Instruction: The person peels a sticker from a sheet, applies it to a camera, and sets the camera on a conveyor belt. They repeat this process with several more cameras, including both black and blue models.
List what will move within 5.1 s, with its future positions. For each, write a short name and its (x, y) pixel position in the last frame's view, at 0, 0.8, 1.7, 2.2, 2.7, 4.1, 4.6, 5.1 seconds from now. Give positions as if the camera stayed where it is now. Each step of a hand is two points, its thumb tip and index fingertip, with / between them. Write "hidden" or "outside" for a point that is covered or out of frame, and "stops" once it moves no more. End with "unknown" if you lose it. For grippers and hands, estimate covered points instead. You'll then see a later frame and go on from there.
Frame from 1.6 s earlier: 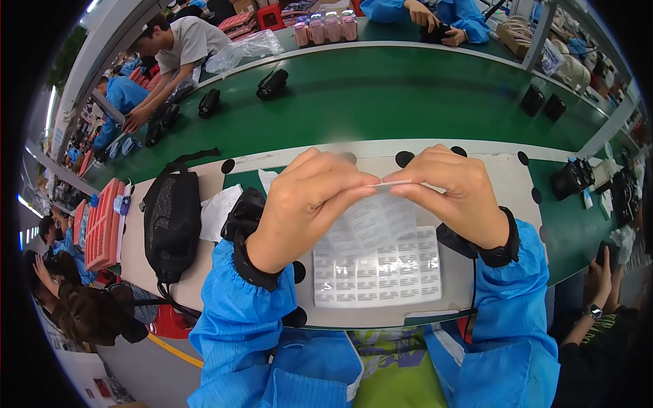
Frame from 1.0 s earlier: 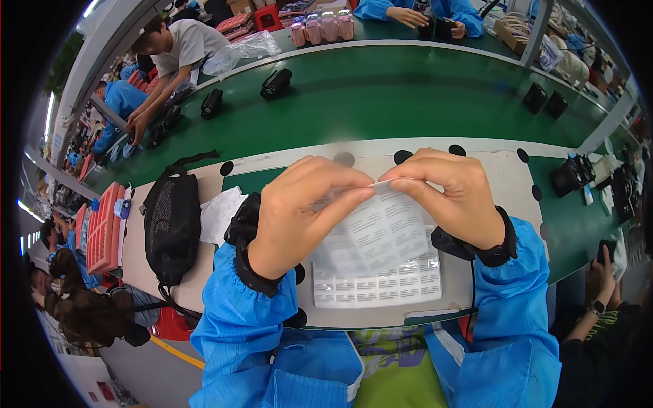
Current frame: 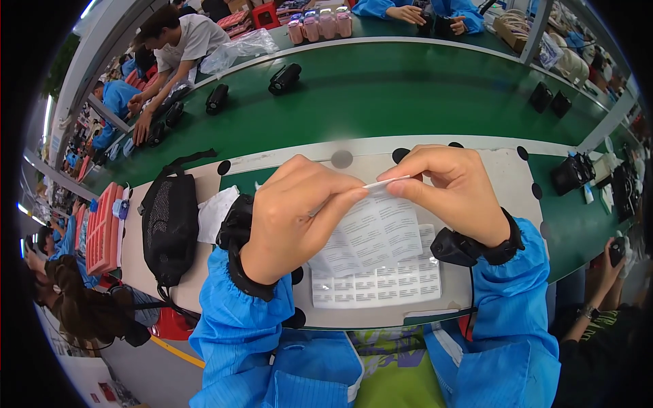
translucent sticker sheet: (365, 230) (368, 216) (365, 218) (372, 196) (349, 248) stops
black camera: (285, 79) (285, 79) (285, 79) (285, 79) (285, 79) (375, 151) (368, 164) (362, 162)
small clear sticker: hidden hidden (364, 117) (368, 100) (419, 66) (442, 160) (395, 188) (388, 183)
left hand: (357, 195)/(354, 189) (354, 187)/(345, 177) (360, 183)/(357, 180) (351, 177)/(350, 171) (362, 177)/(358, 156) (328, 133)/(342, 110) (382, 200)/(340, 124) (377, 192)/(338, 128)
right hand: (392, 189)/(387, 182) (399, 177)/(395, 167) (395, 182)/(387, 134) (395, 175)/(388, 109) (420, 139)/(426, 80) (461, 155)/(461, 134) (409, 191)/(419, 187) (404, 190)/(410, 184)

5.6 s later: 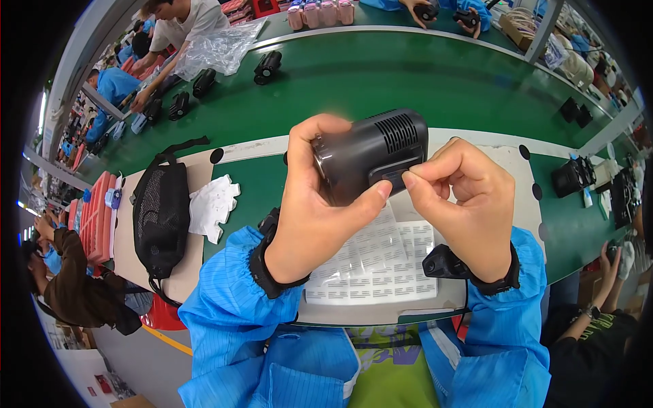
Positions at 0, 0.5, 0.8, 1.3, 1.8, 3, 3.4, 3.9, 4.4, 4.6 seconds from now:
translucent sticker sheet: (353, 248) (353, 248) (353, 248) (353, 248) (353, 248) (330, 195) (346, 196) (340, 199) (337, 194) (336, 192)
black camera: (371, 156) (368, 148) (385, 159) (378, 148) (407, 79) (402, 81) (402, 81) (402, 81) (402, 81) hidden
small clear sticker: hidden hidden hidden hidden hidden hidden (341, 110) (356, 91) (349, 81) (353, 79)
left hand: (387, 192)/(345, 124) (383, 181)/(338, 116) (364, 171)/(341, 123) (358, 143)/(341, 108) (333, 221)/(327, 200) (323, 158)/(324, 160) (339, 168)/(338, 162) (335, 162)/(332, 155) (327, 167)/(321, 160) (325, 165)/(322, 157)
right hand: (408, 181)/(423, 180) (410, 164)/(428, 134) (425, 150)/(470, 82) (405, 150)/(386, 102) (409, 75)/(426, 58) (378, 173)/(368, 153) (370, 180)/(355, 120) (378, 173)/(367, 105) (375, 172)/(368, 95) (373, 171)/(367, 92)

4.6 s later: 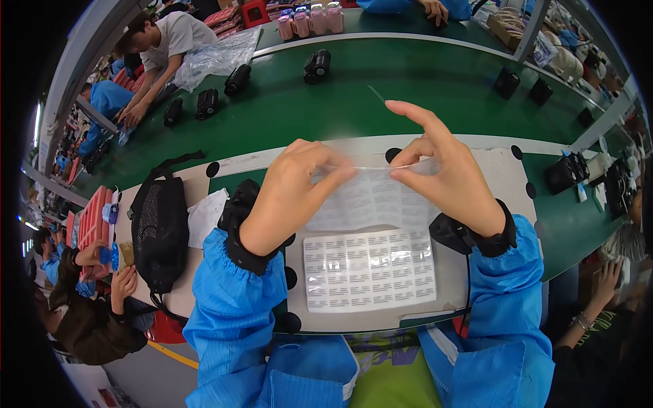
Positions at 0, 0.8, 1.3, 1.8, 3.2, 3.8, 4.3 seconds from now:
translucent sticker sheet: (369, 200) (362, 208) (367, 186) (364, 208) (371, 233) stops
black camera: (317, 66) (317, 66) (317, 66) (317, 66) (373, 152) (355, 181) (358, 178)
small clear sticker: (377, 93) (365, 100) (381, 87) (371, 106) hidden (400, 215) (387, 199)
left hand: (350, 176)/(345, 167) (346, 177)/(343, 171) (332, 165)/(328, 157) (335, 179)/(329, 176) (333, 143)/(348, 114) (327, 173)/(329, 131) (369, 208)/(338, 139)
right hand: (397, 179)/(391, 105) (390, 177)/(380, 111) (403, 165)/(396, 102) (392, 172)/(384, 119) (363, 176)/(436, 76) (426, 213)/(429, 195) (407, 196)/(413, 193)

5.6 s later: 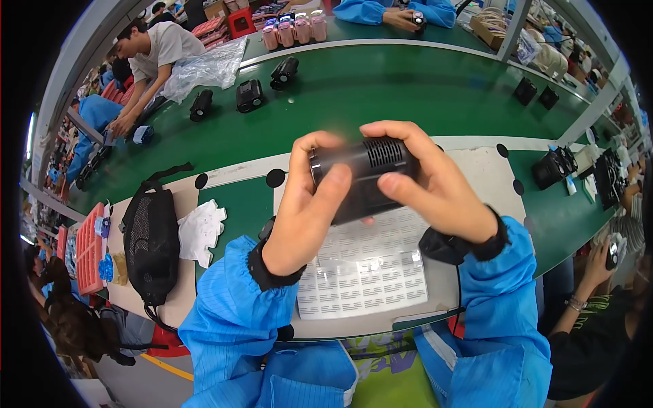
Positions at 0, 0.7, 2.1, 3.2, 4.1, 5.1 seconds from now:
translucent sticker sheet: (373, 237) (373, 237) (367, 150) (377, 186) stops
black camera: (365, 178) (390, 96) (410, 78) hidden hidden hidden
black camera: (285, 72) (285, 72) (285, 72) (285, 72) (365, 65) (377, 86)
small clear sticker: hidden hidden hidden (382, 82) (400, 38) (420, 30)
small clear sticker: hidden hidden hidden (381, 120) (387, 92) hidden
left hand: (334, 161)/(341, 139) (341, 213)/(334, 188) (344, 136)/(344, 140) (353, 157)/(346, 135) (356, 74)/(355, 63) (372, 84)/(354, 63)
right hand: (384, 181)/(371, 121) (393, 97)/(401, 82) (392, 115)/(394, 113) (391, 115)/(389, 88) (400, 85)/(412, 48) (389, 83)/(428, 35)

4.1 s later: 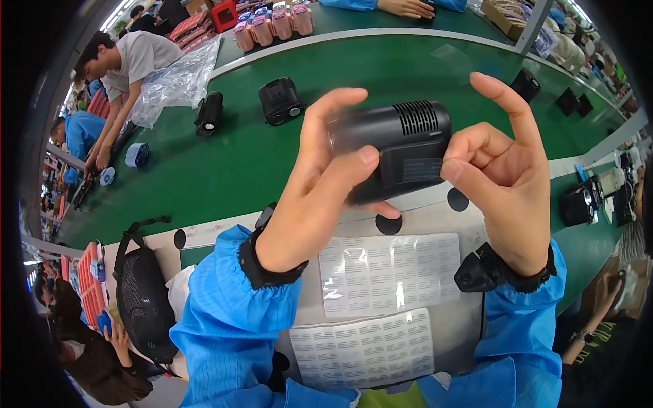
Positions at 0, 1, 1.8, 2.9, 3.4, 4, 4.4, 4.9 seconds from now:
translucent sticker sheet: (390, 273) (390, 273) (390, 273) (390, 273) (390, 273) (390, 273) (390, 273) (355, 218)
black camera: (390, 149) (404, 150) (471, 102) stops
black camera: (281, 101) (281, 101) (299, 90) (359, 140) (356, 142) (384, 142) (387, 100) (387, 100)
small clear sticker: (452, 57) (496, 49) hidden (399, 168) (391, 169) hidden hidden hidden
left hand: (366, 140)/(360, 97) (397, 158)/(359, 99) (277, 77)/(281, 74) (381, 185)/(316, 83) (372, 178)/(316, 89) (369, 155)/(350, 116) (353, 254)/(347, 232) (299, 200)/(299, 178)
right hand: (449, 165)/(468, 76) (428, 159)/(501, 56) (454, 67)/(465, 51) (422, 183)/(443, 173) (416, 175)/(435, 169) (401, 139)/(377, 99) (414, 86)/(418, 56) (379, 199)/(374, 185)

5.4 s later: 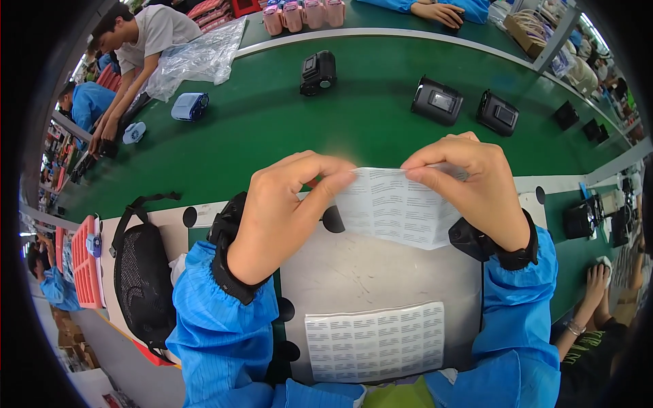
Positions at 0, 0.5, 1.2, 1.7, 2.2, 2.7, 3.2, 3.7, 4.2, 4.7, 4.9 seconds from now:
translucent sticker sheet: (396, 206) (399, 193) (392, 200) (390, 250) (391, 215) (415, 247) (414, 258) stops
black camera: (318, 73) (318, 73) (318, 73) (318, 73) (318, 73) (318, 73) (377, 66) (423, 169) (373, 178) (365, 174) (365, 178)
small clear sticker: hidden hidden (374, 117) (362, 130) (391, 94) (494, 55) (530, 49) (514, 43) (465, 65) (447, 88) (446, 89)
small clear sticker: hidden hidden hidden hidden (369, 172) (426, 170) (460, 78) (455, 57) (421, 195) (404, 198) (403, 199)
left hand: (345, 177)/(344, 170) (346, 179)/(346, 178) (356, 197)/(356, 197) (361, 205)/(364, 196) (373, 202)/(371, 208) (368, 219)/(363, 200) (386, 86)/(375, 52) (360, 153)/(367, 115) (351, 160)/(352, 122) (390, 212)/(352, 125) (388, 211)/(352, 127)
right hand: (417, 175)/(413, 168) (413, 165)/(412, 152) (402, 201)/(406, 135) (397, 207)/(392, 133) (398, 186)/(417, 107) (455, 172)/(493, 74) (496, 131)/(524, 63) (424, 158)/(505, 61) (456, 181)/(488, 75) (432, 196)/(466, 90) (432, 196)/(468, 91)

